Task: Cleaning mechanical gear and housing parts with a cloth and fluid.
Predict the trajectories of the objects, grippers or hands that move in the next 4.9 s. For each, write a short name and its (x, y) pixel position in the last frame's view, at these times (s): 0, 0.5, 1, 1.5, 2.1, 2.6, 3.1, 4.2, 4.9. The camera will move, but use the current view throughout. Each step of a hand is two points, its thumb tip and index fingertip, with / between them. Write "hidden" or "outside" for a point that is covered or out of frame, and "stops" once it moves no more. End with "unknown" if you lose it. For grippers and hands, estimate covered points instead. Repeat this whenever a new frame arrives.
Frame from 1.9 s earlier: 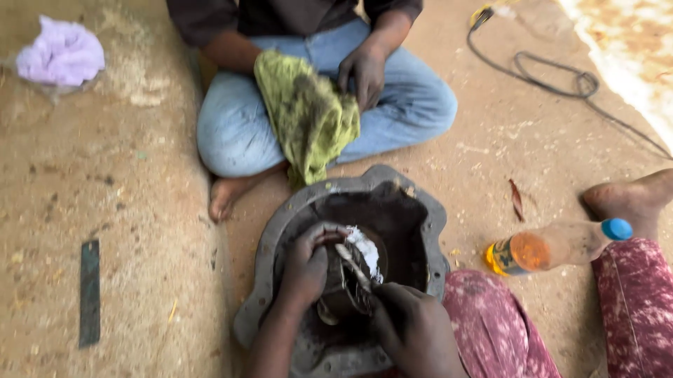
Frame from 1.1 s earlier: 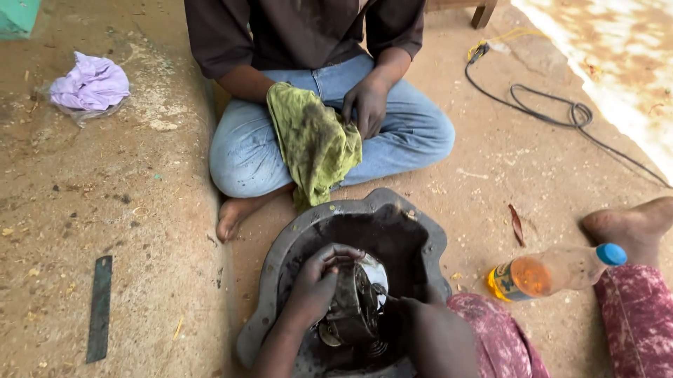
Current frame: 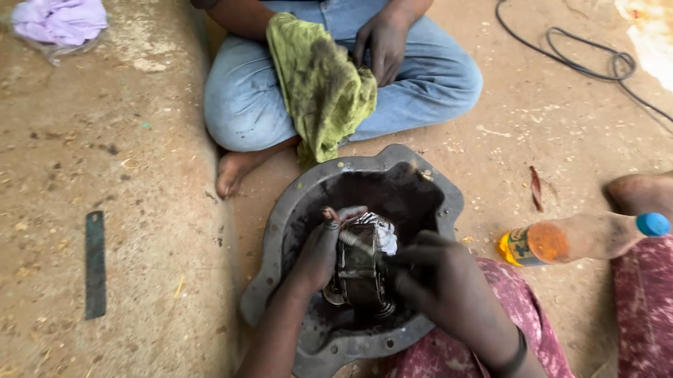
round metal alternator housing: (357, 266) (355, 266) (355, 263) (357, 265) (354, 256) (340, 243) (357, 251) stops
white toothbrush: (376, 253) (371, 239) (366, 244) (368, 234) (428, 221) (397, 273) stops
plastic Kinley bottle of orange fluid: (576, 238) (576, 238) (576, 238) (576, 238) (576, 238) (576, 238) (550, 228) (525, 257) (514, 254)
left hand: (328, 210)/(363, 207) (315, 205)/(357, 201) (314, 204)/(356, 204) (321, 204)/(359, 213) (357, 221)/(358, 204) (332, 206)/(331, 197) (340, 237)/(356, 201) (347, 237)/(347, 193) (347, 230)/(356, 210)
right hand: (401, 271)/(397, 253) (385, 266)/(377, 248) (387, 272)/(375, 251) (388, 262)/(379, 246) (429, 252)/(431, 233) (578, 256)/(517, 203) (557, 226)/(530, 203) (468, 255)/(504, 205) (460, 263)/(490, 214)

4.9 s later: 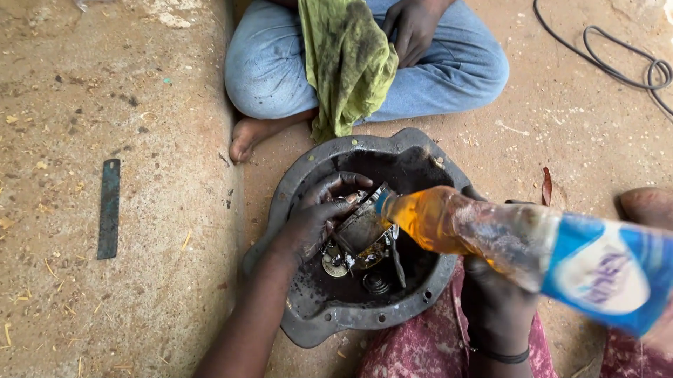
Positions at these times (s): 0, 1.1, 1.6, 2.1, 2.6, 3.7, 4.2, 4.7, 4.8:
round metal alternator housing: (364, 223) (372, 205) (367, 218) (370, 217) (369, 221) (364, 220) (362, 221) (360, 209) (360, 208)
plastic Kinley bottle of orange fluid: (536, 250) (550, 244) (546, 256) (555, 252) (560, 253) (544, 247) (548, 245) (545, 234) (545, 235)
left hand: (355, 204)/(367, 185) (367, 200)/(360, 182) (359, 197)/(364, 192) (357, 196)/(358, 188) (346, 189)/(358, 194) (335, 182)/(353, 194) (335, 183)/(357, 190) (330, 181)/(346, 183) (337, 181)/(353, 185)
right hand: (470, 252)/(511, 206) (493, 252)/(534, 216) (502, 252)/(544, 217) (513, 250)/(546, 213) (501, 253)/(535, 212) (478, 246)/(508, 217) (471, 243)/(510, 207) (492, 247)/(516, 200) (493, 250)/(517, 202)

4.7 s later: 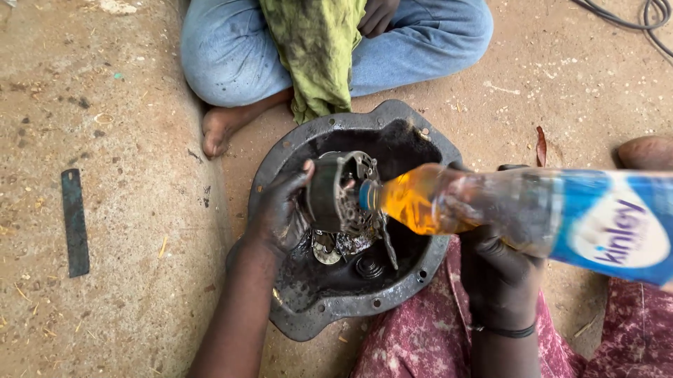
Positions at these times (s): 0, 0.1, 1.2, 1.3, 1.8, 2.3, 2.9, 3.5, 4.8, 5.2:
round metal alternator housing: (342, 193) (340, 192) (356, 196) (360, 206) (349, 190) (369, 186) (380, 219) (376, 202) (373, 199) (369, 213)
plastic Kinley bottle of orange fluid: (531, 213) (532, 214) (569, 238) (572, 229) (578, 234) (548, 253) (551, 250) (518, 270) (544, 257) (542, 255)
left hand: (305, 167)/(324, 167) (311, 166)/(331, 168) (337, 209)/(349, 188) (335, 207)/(350, 186) (323, 180)/(314, 173) (336, 183)/(328, 168) (339, 197)/(338, 189) (330, 196)/(330, 186) (335, 180)/(337, 178) (348, 183)/(346, 184)
right hand: (478, 226)/(503, 171) (480, 229)/(504, 173) (544, 238)/(580, 193) (536, 238)/(581, 190) (560, 242)/(596, 208) (511, 224)/(538, 194) (499, 229)/(523, 197) (475, 247)/(475, 222) (508, 228)/(515, 198) (501, 240)/(508, 211)

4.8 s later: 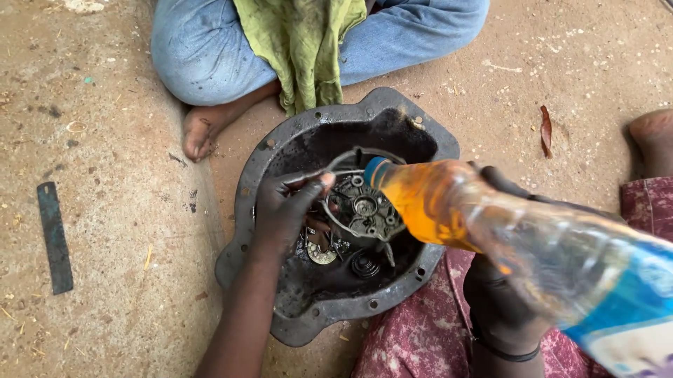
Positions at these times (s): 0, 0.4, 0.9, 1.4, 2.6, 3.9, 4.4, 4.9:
round metal alternator housing: (365, 196) (360, 212) (352, 214) (363, 193) (367, 196) (376, 205) (376, 192) (375, 200)
plastic Kinley bottle of orange fluid: (547, 260) (547, 250) (540, 246) (535, 230) (545, 258) (564, 234) (590, 233) (574, 266)
left hand: (323, 179)/(326, 176) (336, 182)/(335, 182) (338, 191)/(334, 178) (338, 189)/(331, 164) (332, 177)/(331, 161) (348, 195)/(342, 170) (336, 184)/(332, 160) (334, 181)/(334, 164)
right hand: (505, 229)/(514, 194) (503, 235)/(510, 203) (509, 299)/(516, 270) (480, 227)/(491, 195) (517, 229)/(537, 198) (554, 239)/(561, 186) (578, 244)/(637, 209) (582, 268)/(596, 207)

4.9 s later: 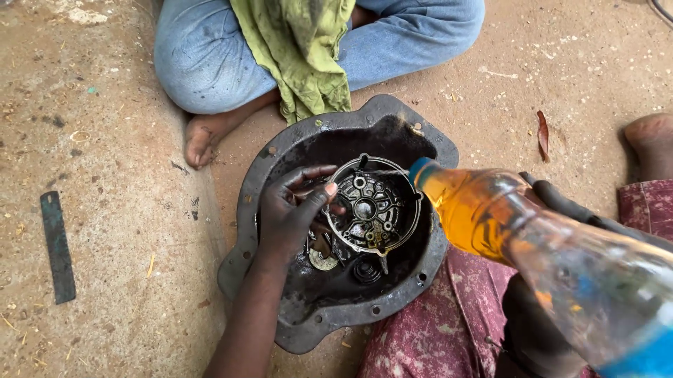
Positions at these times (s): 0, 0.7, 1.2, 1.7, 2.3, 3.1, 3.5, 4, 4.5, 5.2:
round metal alternator housing: (372, 205) (379, 186) (392, 174) (377, 175) (366, 175) (388, 182) (393, 188) (388, 182) (366, 185) (315, 151)
plastic Kinley bottle of orange fluid: (568, 268) (556, 198) (539, 187) (573, 198) (569, 250) (575, 257) (577, 223) (571, 199) (551, 190) (544, 192)
left hand: (331, 186)/(332, 170) (340, 203)/(327, 167) (343, 209)/(331, 165) (347, 214)/(361, 185) (348, 216)/(357, 180) (356, 220)/(333, 157) (353, 212)/(312, 151) (347, 211)/(335, 164) (348, 212)/(351, 175) (310, 185)/(325, 158)
right hand: (575, 270)/(589, 209) (596, 199)/(561, 166) (574, 190)/(521, 162) (545, 193)/(541, 160) (501, 238)/(553, 183) (490, 226)/(529, 190) (509, 204)/(526, 171) (603, 198)/(555, 170) (590, 191)/(500, 180) (586, 191)/(523, 171)

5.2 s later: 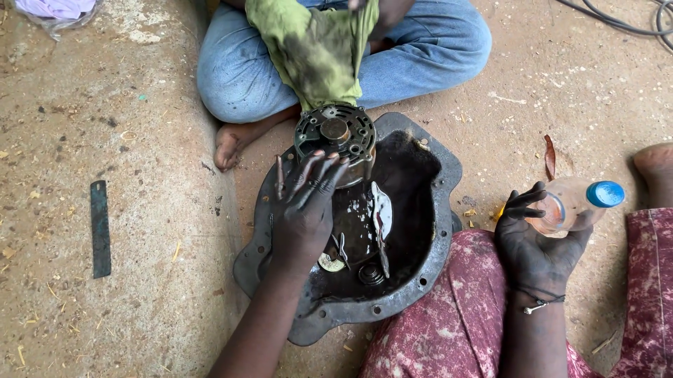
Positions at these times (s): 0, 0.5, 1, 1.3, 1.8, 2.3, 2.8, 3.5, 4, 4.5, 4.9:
round metal alternator housing: (334, 142) (338, 143) (355, 122) (375, 42) (375, 42) (375, 42) (375, 42) (375, 42) (375, 42) hidden hidden
plastic Kinley bottle of orange fluid: (555, 207) (559, 206) (564, 212) (575, 210) stops
small dark metal pulley: (456, 223) (456, 223) (456, 223) (456, 223) (456, 223) (470, 212) (485, 199) (345, 216) (354, 218) stops
left hand: (329, 187)/(344, 162) (327, 188)/(342, 160) (333, 188)/(342, 167) (331, 190)/(341, 178) (330, 189)/(334, 178) (334, 194)/(340, 181) (330, 197)/(335, 183) (329, 209)/(329, 189) (331, 220)/(326, 191) (334, 219)/(330, 192) (336, 217)/(334, 198)
right hand: (599, 208)/(536, 188) (604, 209)/(541, 188) (606, 219)/(548, 191) (600, 226)/(538, 196) (526, 210)/(506, 190) (443, 211)/(450, 202) (489, 195)/(516, 207) (353, 213)/(353, 183) (359, 208)/(360, 191) (358, 201)/(359, 187) (363, 211)/(363, 190)

